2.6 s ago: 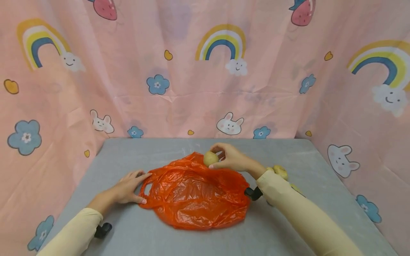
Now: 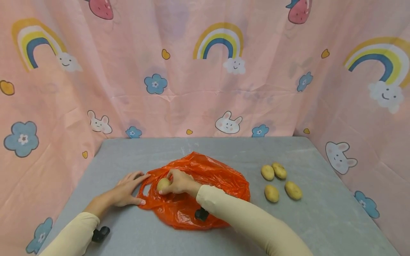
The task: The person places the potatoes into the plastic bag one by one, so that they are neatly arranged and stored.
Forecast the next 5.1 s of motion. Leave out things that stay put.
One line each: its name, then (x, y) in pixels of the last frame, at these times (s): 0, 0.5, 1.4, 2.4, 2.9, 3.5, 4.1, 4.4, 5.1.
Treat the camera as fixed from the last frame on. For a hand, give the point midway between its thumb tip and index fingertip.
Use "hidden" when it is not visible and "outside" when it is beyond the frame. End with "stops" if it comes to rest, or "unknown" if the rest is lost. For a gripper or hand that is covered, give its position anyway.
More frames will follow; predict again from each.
right hand: (170, 184) (170, 184) (190, 174) (231, 166) (253, 157) (264, 156) (269, 169) stops

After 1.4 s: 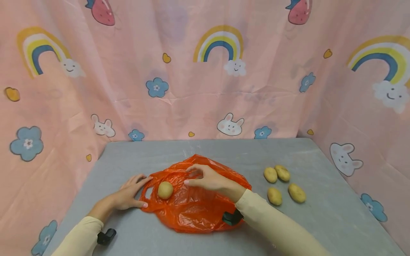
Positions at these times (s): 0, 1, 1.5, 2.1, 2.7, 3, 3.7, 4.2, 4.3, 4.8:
right hand: (191, 176) (233, 169) (255, 159) (266, 158) (271, 171) stops

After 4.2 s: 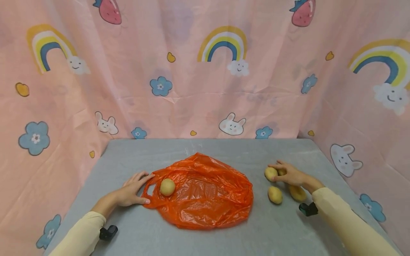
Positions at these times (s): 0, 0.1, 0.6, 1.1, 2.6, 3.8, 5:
yellow potato: (272, 174) (271, 174) (272, 174) (271, 172) (252, 165) (223, 183) (184, 190)
right hand: (273, 172) (273, 172) (274, 173) (273, 171) (254, 165) (226, 183) (187, 190)

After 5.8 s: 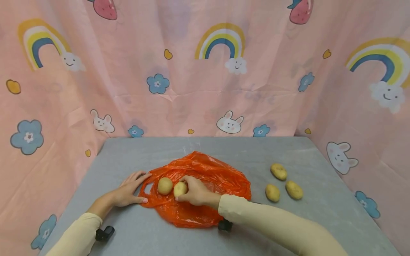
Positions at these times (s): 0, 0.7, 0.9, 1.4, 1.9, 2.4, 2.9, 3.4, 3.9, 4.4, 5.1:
right hand: (183, 190) (183, 189) (182, 188) (182, 189) (183, 187) (190, 176) (205, 167) (223, 161) (241, 158) (260, 153) (279, 155)

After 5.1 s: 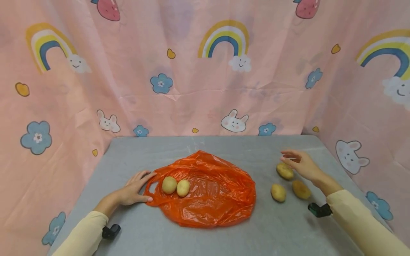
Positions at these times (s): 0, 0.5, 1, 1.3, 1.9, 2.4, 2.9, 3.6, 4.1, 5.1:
yellow potato: (285, 171) (285, 171) (285, 170) (285, 169) (285, 169) (285, 170) (287, 165) (274, 163) (261, 166) (233, 179)
right hand: (285, 155) (288, 162) (288, 167) (288, 167) (288, 168) (288, 168) (289, 163) (279, 161) (265, 163) (237, 176)

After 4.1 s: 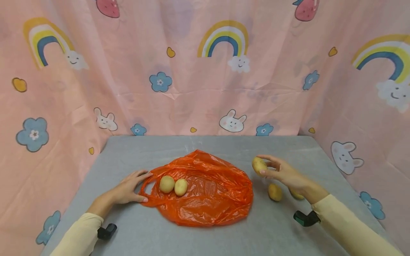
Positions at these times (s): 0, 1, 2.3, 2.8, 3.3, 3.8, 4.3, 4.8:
yellow potato: (259, 166) (231, 179) (207, 187) (195, 190) stops
right hand: (263, 163) (235, 176) (210, 184) (199, 188) stops

